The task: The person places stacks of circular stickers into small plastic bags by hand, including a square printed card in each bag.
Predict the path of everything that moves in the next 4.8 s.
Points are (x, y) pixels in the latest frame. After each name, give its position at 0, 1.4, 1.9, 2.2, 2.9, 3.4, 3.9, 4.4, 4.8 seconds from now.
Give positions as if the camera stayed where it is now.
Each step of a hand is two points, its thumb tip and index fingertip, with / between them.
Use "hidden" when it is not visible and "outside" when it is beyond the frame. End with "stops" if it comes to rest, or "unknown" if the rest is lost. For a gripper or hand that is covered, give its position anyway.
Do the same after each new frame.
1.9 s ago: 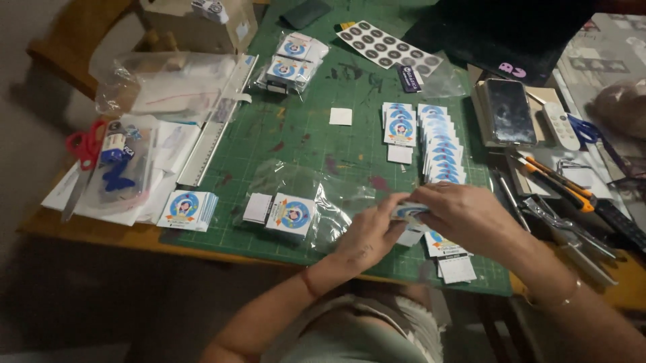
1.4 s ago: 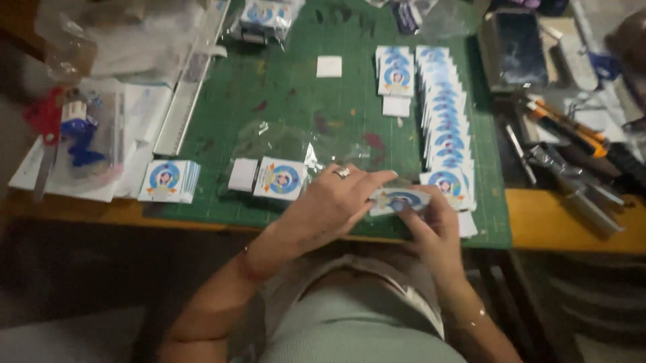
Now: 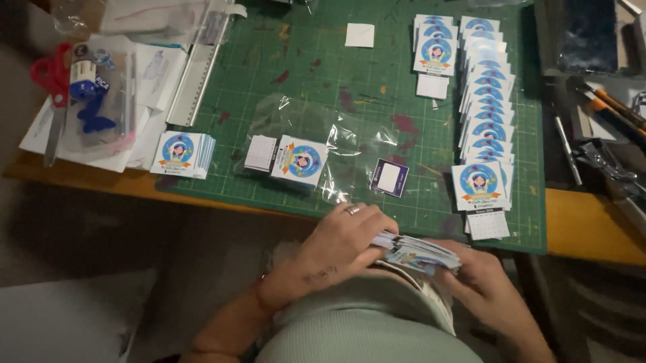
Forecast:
stack of printed cards with blue circular design: (416, 252) (498, 232) (478, 217) (445, 214) (421, 211) (406, 185) (389, 174) (374, 167) (368, 161)
clear plastic bag with purple label and cards inside: (318, 158) (319, 146) (319, 143) (321, 147) (320, 143) (326, 154) (330, 157) (330, 152) (350, 163)
left hand: (387, 251)/(392, 236) (370, 161)/(372, 154) (352, 170)/(371, 153) (352, 190)/(373, 169) (376, 227)/(384, 184) (402, 260)/(411, 218) (417, 261)/(427, 214) (426, 255)/(442, 204) (348, 122)/(362, 102)
right hand: (438, 269)/(422, 243) (511, 245)/(504, 240) (496, 235)/(488, 228) (463, 234)/(455, 215) (436, 218)/(443, 228) (425, 207)/(420, 206) (427, 200)/(421, 191) (413, 209)/(394, 181) (385, 163)/(388, 171)

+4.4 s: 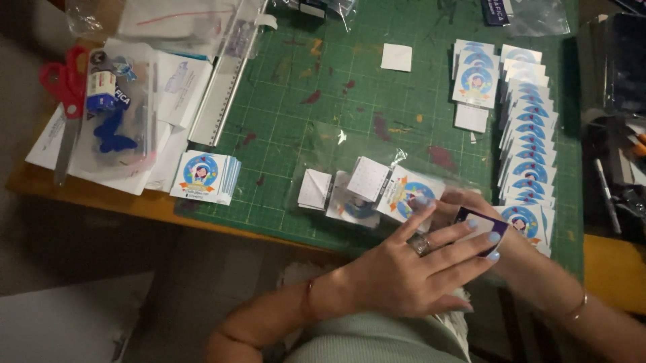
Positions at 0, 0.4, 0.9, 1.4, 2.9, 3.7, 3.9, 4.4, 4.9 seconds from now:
stack of printed cards with blue circular design: (396, 189) (394, 187) (379, 170) (365, 155) (332, 167) (325, 166) (325, 167) (326, 168) (326, 173)
clear plastic bag with purple label and cards inside: (376, 192) (385, 195) (384, 187) (375, 177) (353, 181) (350, 182) (351, 181) (348, 184) (350, 190)
left hand: (474, 309)/(493, 256) (391, 156)/(406, 135) (388, 159)/(386, 158) (381, 153)/(382, 151) (373, 149)/(382, 147) (365, 146)/(369, 143) (367, 143)/(366, 147) (371, 148)/(371, 152) (374, 157)/(376, 160)
right hand: (435, 235)/(417, 206) (413, 190)/(415, 199) (386, 174)/(397, 183) (395, 166)/(389, 163) (401, 171)/(387, 147) (411, 189)/(409, 185) (422, 176)/(415, 174) (412, 196)/(372, 178) (417, 195)/(374, 192)

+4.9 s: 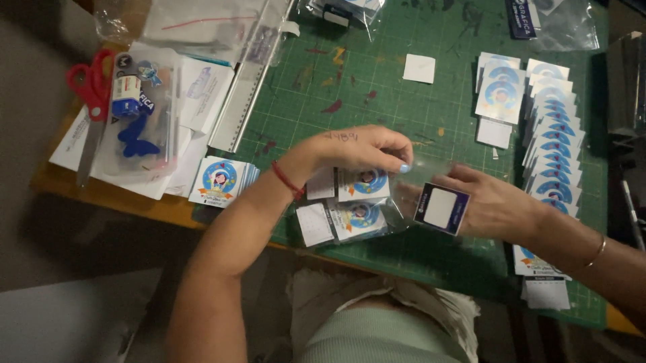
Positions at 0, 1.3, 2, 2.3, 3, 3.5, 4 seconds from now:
stack of printed cards with blue circular design: (352, 184) (366, 196) (371, 210) (374, 210) (368, 201) (368, 198) (362, 194)
clear plastic bag with purple label and cards inside: (376, 202) (386, 216) (392, 231) (395, 229) (388, 225) stops
left hand: (404, 170)/(404, 173) (428, 186)/(428, 190) (437, 205)/(436, 207) (439, 196)/(444, 194) (315, 192)/(326, 164) (345, 169)/(357, 156) (350, 164)/(360, 155)
right hand: (444, 209)/(402, 206) (427, 254)/(400, 233) (431, 289)/(397, 272) (424, 268)/(396, 244) (421, 244)/(406, 229) (419, 224)/(405, 207) (420, 218)/(402, 200)

